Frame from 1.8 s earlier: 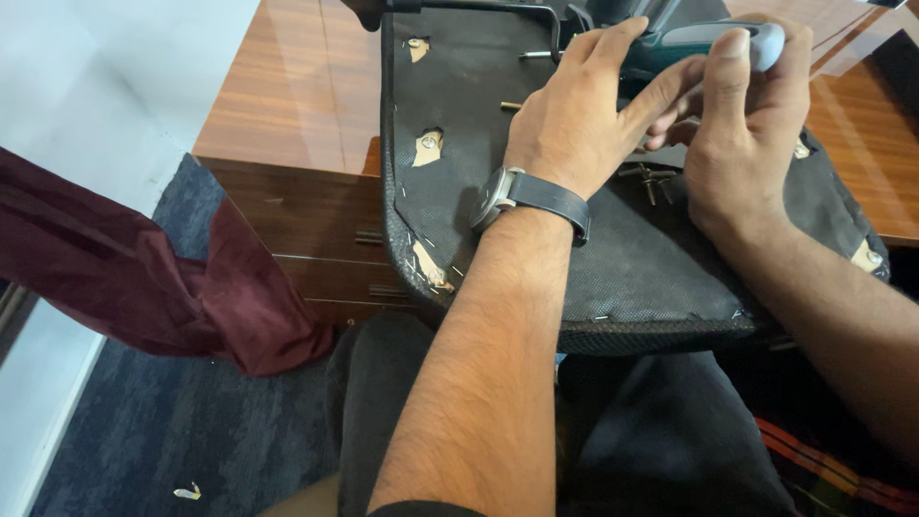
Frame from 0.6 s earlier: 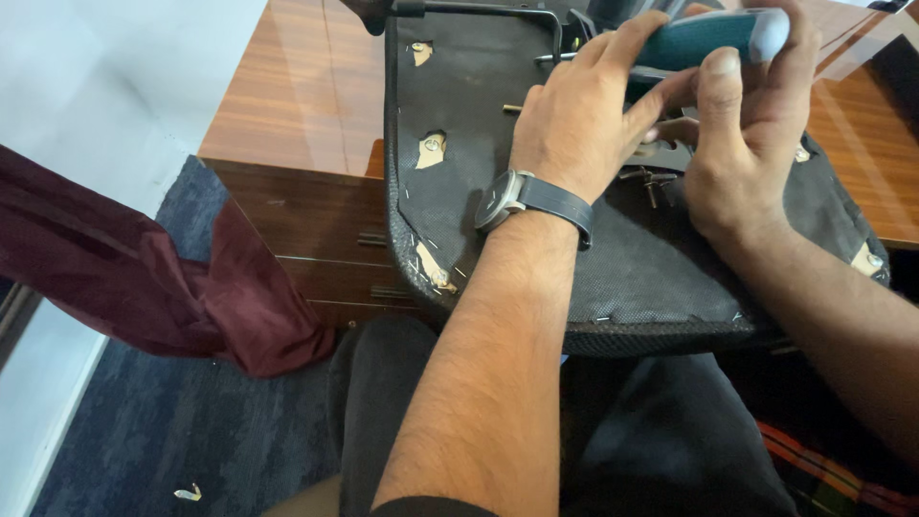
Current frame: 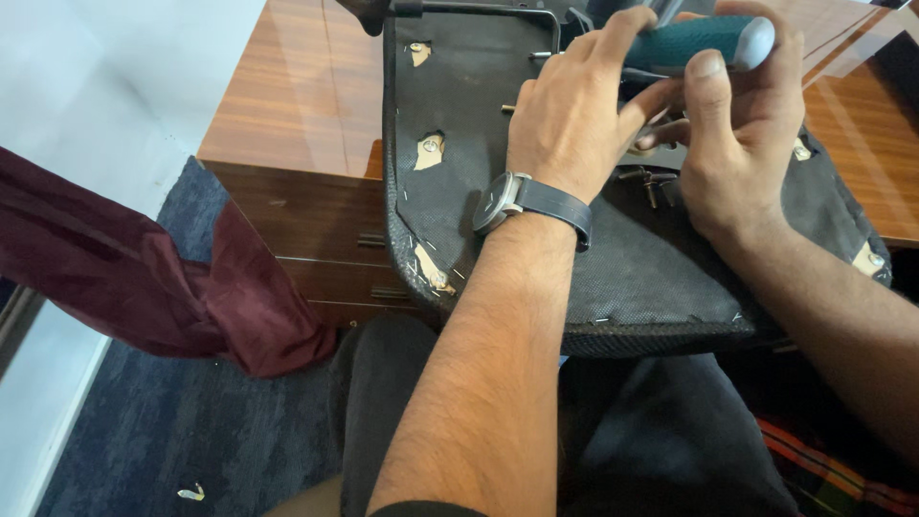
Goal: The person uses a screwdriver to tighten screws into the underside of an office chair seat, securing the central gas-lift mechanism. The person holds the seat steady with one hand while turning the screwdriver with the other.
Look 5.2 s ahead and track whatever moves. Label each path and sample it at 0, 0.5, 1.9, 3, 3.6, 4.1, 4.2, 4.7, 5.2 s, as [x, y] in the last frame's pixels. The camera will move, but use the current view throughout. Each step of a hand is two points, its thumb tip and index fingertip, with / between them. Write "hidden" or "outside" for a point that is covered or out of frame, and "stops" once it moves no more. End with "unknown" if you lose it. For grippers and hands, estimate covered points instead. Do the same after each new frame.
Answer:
teal and grey screwdriver: [672, 46] [670, 48] [666, 42] [674, 43] [676, 39] [671, 43] [669, 50] [654, 65] [651, 74]
left hand: [680, 87]/[645, 15] [663, 91]/[643, 16] [671, 76]/[633, 11] [652, 90]/[646, 9] [670, 84]/[636, 15] [659, 87]/[642, 16] [656, 95]/[645, 14] [643, 102]/[628, 32] [640, 104]/[621, 24]
right hand: [706, 67]/[720, 26] [703, 69]/[721, 36] [708, 67]/[734, 20] [695, 71]/[725, 19] [699, 66]/[727, 23] [693, 72]/[723, 22] [689, 84]/[724, 19] [665, 104]/[695, 37] [662, 104]/[675, 51]

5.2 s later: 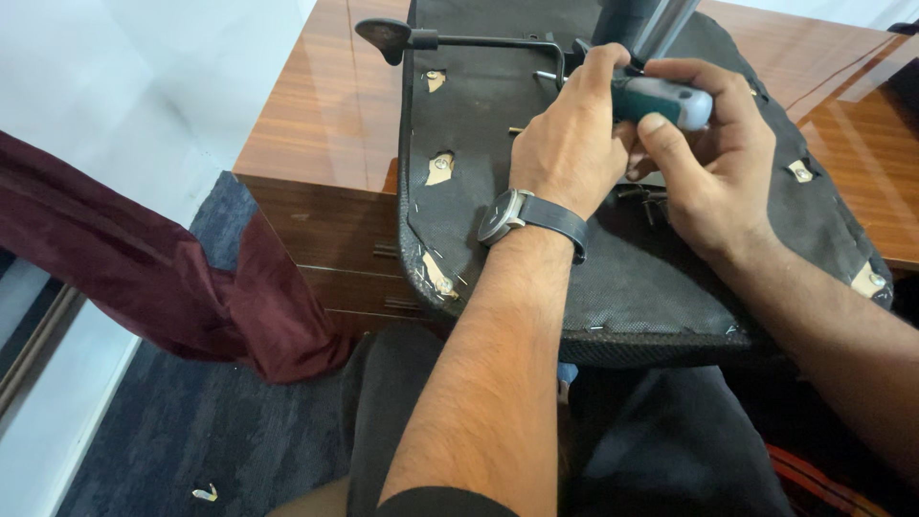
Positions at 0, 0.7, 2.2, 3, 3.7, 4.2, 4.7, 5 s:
teal and grey screwdriver: [646, 101] [652, 86] [641, 96] [647, 88] [651, 82] [661, 75] stops
left hand: [638, 128]/[618, 54] [639, 120]/[622, 58] [640, 128]/[613, 58] [644, 122]/[628, 49] [651, 120]/[622, 42] [670, 117]/[636, 49] [655, 110]/[629, 50] [656, 106]/[634, 39]
right hand: [656, 129]/[667, 79] [667, 102]/[693, 68] [652, 112]/[682, 82] [653, 126]/[678, 75] [668, 104]/[692, 55] [680, 104]/[704, 55] [684, 97]/[709, 47] [673, 102]/[710, 48]

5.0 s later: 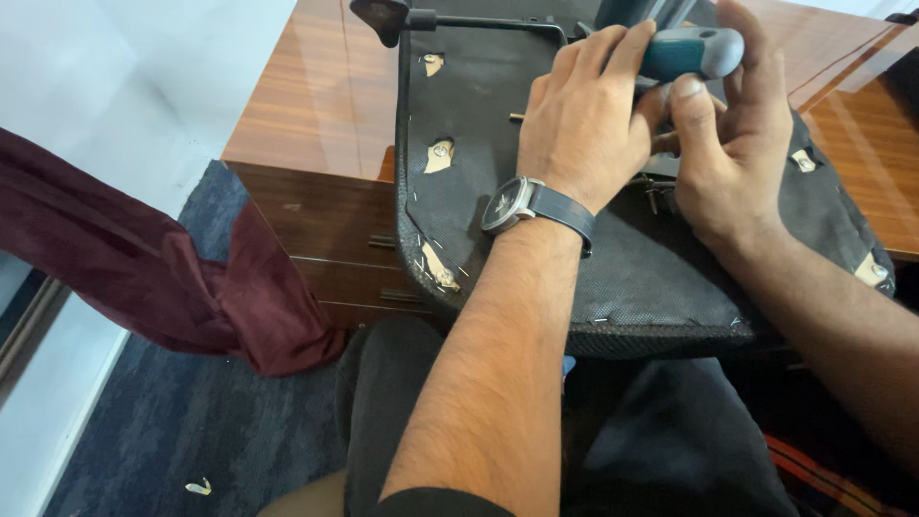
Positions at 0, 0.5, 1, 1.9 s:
teal and grey screwdriver: [675, 53] [675, 44] [673, 51] [696, 39]
left hand: [666, 91]/[645, 19] [655, 85]/[643, 15] [654, 84]/[637, 19] [674, 85]/[665, 10]
right hand: [686, 86]/[727, 29] [704, 81]/[727, 23] [704, 82]/[719, 35] [716, 77]/[737, 31]

